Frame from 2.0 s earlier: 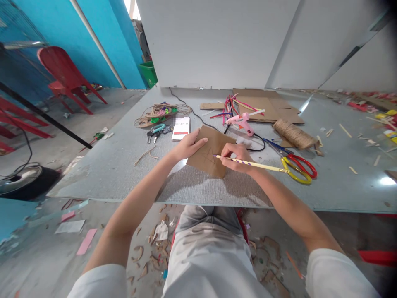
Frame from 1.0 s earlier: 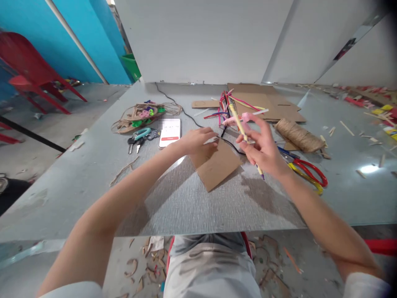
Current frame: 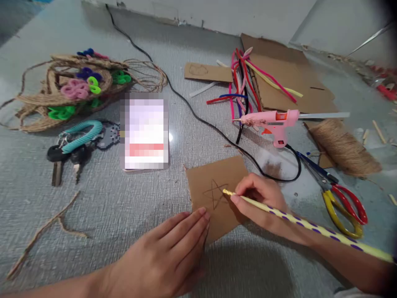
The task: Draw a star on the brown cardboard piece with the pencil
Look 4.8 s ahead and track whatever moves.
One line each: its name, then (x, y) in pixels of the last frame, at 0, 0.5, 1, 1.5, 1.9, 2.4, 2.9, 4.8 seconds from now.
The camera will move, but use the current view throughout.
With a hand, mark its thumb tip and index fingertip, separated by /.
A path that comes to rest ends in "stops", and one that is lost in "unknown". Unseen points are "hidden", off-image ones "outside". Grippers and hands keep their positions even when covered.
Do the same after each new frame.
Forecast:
brown cardboard piece with star drawing: (220, 197) (220, 195) (219, 194) (220, 194) (220, 194) (220, 195) (220, 196) (207, 196)
yellow pencil with purple dots: (310, 227) (277, 232) (276, 231) (272, 248) (284, 243) (284, 240) (311, 233) hidden
left hand: (208, 263)/(211, 232) (203, 266)/(210, 234) (202, 264)/(209, 234) (202, 258)/(209, 231) (201, 255)/(209, 231) (203, 255)/(210, 231) (203, 256)/(211, 230) (194, 265)/(211, 251)
right hand: (232, 198)/(240, 200) (228, 207)/(236, 214) (231, 200)/(239, 210) (227, 206)/(237, 219) (226, 208)/(234, 220) (229, 200)/(237, 211) (241, 197)/(254, 209) unknown

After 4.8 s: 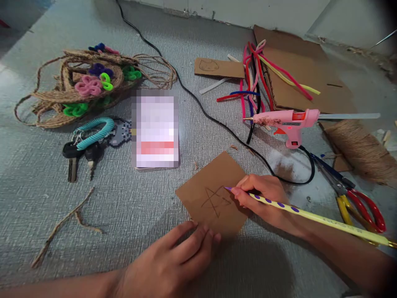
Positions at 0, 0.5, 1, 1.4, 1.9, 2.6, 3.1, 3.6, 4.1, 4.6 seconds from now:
brown cardboard piece with star drawing: (217, 197) (217, 198) (217, 197) (217, 197) (218, 198) (219, 199) (231, 197) (235, 195) stops
yellow pencil with purple dots: hidden (309, 217) (308, 224) (307, 231) (307, 231) (315, 207) (362, 222) (328, 183) (308, 162) (300, 159)

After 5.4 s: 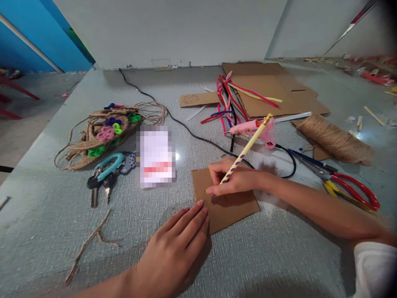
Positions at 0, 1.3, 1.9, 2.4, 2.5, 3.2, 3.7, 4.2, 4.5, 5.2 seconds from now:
brown cardboard piece with star drawing: (225, 197) (224, 197) (225, 197) (225, 197) (226, 198) (236, 141) (235, 150) (224, 198) stops
yellow pencil with purple dots: (242, 156) (234, 150) (241, 145) (249, 146) (274, 189) (299, 173) (293, 176) (250, 179) (242, 173) (248, 157)
left hand: (198, 238)/(213, 221) (197, 238)/(212, 222) (200, 238)/(213, 222) (200, 237)/(212, 221) (200, 238)/(212, 221) (202, 236)/(212, 223) (201, 237)/(211, 223) (202, 245)/(213, 230) (205, 243)/(213, 225) (201, 244)/(212, 227)
right hand: (210, 195)/(222, 186) (206, 193)/(219, 192) (211, 168)/(223, 171) (215, 162)/(213, 173) (214, 167)/(214, 171) (252, 120)/(266, 121) (245, 129)/(256, 128) (239, 150)/(228, 144) (247, 168)/(226, 165) (224, 182)/(221, 187)

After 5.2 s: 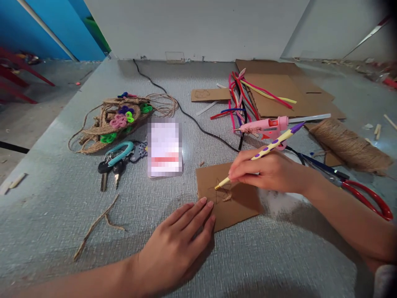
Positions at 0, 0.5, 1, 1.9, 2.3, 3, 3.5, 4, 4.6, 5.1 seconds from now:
yellow pencil with purple dots: (259, 156) (258, 166) (257, 168) (257, 169) (243, 156) (243, 153) (251, 152) (248, 153) (243, 145) (248, 156)
right hand: (232, 179)/(229, 184) (233, 181)/(226, 185) (234, 185)/(227, 189) (208, 179)/(209, 174) (207, 177)/(223, 176) (210, 175)/(223, 174) (204, 183)/(217, 180) (208, 183)/(220, 181) (214, 181)/(222, 179) (206, 187)/(217, 184)

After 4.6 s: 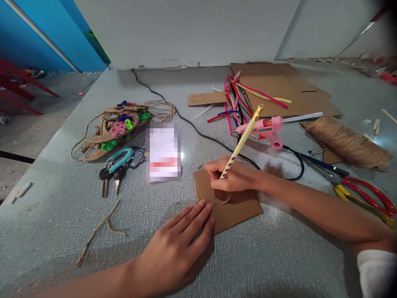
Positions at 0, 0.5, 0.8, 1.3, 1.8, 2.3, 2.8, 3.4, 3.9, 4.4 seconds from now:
yellow pencil with purple dots: (239, 147) (244, 157) (245, 153) (248, 159) (247, 158) (241, 154) (245, 155) (211, 143) (247, 153) (240, 154)
right hand: (212, 183)/(220, 180) (204, 189)/(215, 186) (202, 190)/(215, 185) (204, 189)/(216, 187) (204, 189)/(218, 186) (206, 188)/(219, 186) (209, 189)/(220, 185) (216, 171)/(205, 140) (216, 172)/(225, 182) (206, 186)/(215, 184)

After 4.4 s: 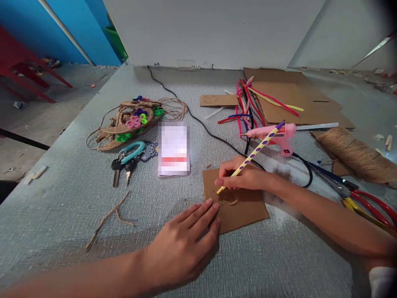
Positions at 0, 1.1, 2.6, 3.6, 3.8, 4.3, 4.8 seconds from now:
yellow pencil with purple dots: (251, 157) (253, 159) (257, 159) (294, 189) (301, 190) (290, 182) (276, 205)
left hand: (209, 239)/(221, 222) (209, 239)/(220, 222) (224, 275)/(217, 263) (216, 234)/(224, 218) (213, 233)/(220, 214) (220, 291)/(235, 232) (220, 284)/(237, 234)
right hand: (215, 186)/(223, 185) (217, 194)/(222, 195) (218, 176)/(223, 183) (228, 193)/(241, 198) (233, 185)/(245, 194) (236, 184)/(244, 191) (240, 178)/(237, 168)

